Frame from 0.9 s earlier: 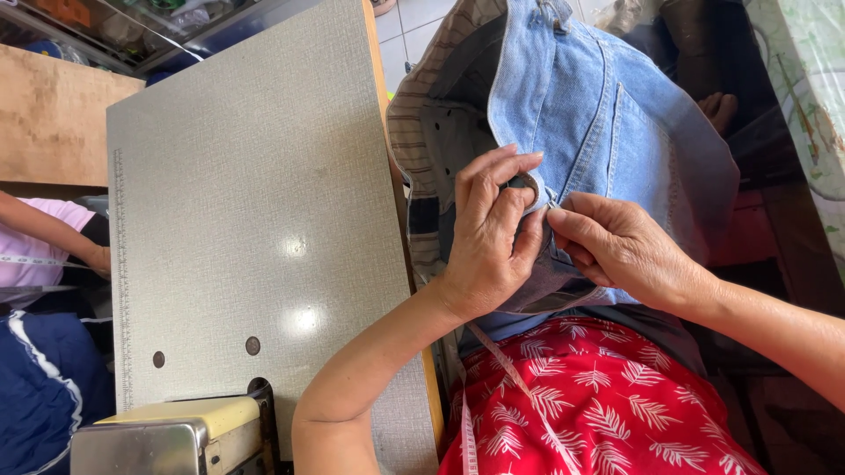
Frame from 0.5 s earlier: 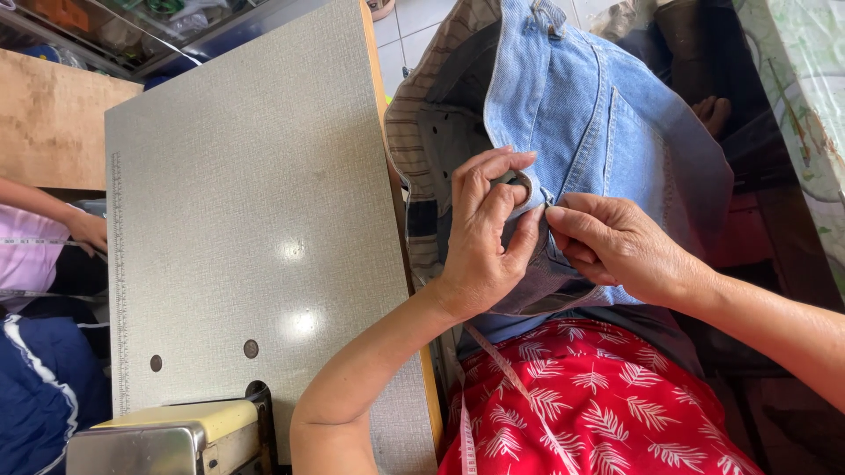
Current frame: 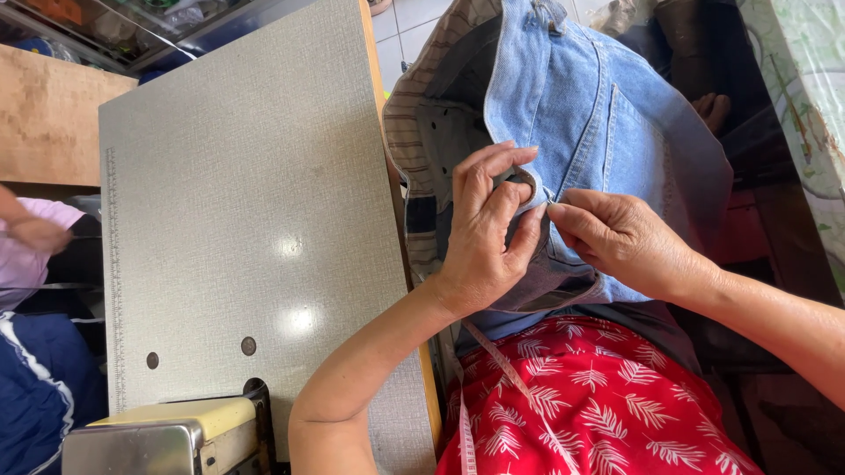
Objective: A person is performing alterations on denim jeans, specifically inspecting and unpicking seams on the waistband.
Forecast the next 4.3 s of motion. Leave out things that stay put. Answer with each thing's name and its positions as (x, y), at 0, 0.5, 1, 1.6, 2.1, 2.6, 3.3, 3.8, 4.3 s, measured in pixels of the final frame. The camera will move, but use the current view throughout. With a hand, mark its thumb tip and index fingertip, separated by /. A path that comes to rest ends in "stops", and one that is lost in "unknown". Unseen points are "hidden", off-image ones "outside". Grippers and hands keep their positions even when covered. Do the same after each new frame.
light blue denim jeans: (574, 152) (566, 153) (549, 162) (545, 160) (546, 158) (549, 152) (538, 161) (538, 176) (545, 175)
small metal seam-ripping blade: (551, 198) (586, 200) (577, 217) (574, 208) (585, 202) (579, 202) (591, 187) (584, 187) (581, 187)
left hand: (541, 202)/(531, 204) (541, 213)/(540, 199) (548, 227)/(545, 211) (544, 225)/(545, 203) (542, 215)/(539, 192) (536, 208)/(531, 190) (537, 204)/(540, 203) (541, 213)/(536, 206) (540, 211)/(534, 204)
right hand: (555, 211)/(569, 245) (560, 207)/(559, 187) (573, 224)/(562, 202) (572, 217)/(560, 197) (561, 215)/(557, 197) (559, 213)/(559, 195) (555, 207)/(552, 210) stops

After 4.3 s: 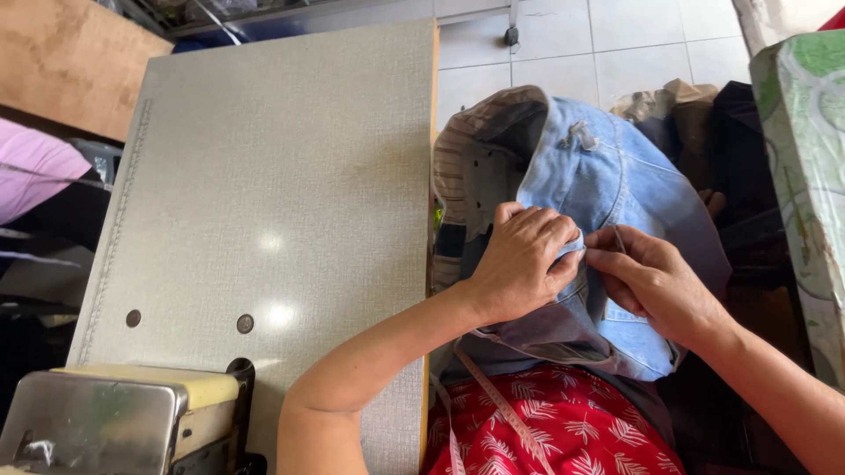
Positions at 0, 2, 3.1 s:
light blue denim jeans: (588, 222) (603, 225) (615, 231)
small metal seam-ripping blade: (618, 240) hidden outside
left hand: (577, 254)/(572, 245) (591, 242)/(578, 237) (568, 194)/(548, 202)
right hand: (591, 253)/(581, 257) outside outside

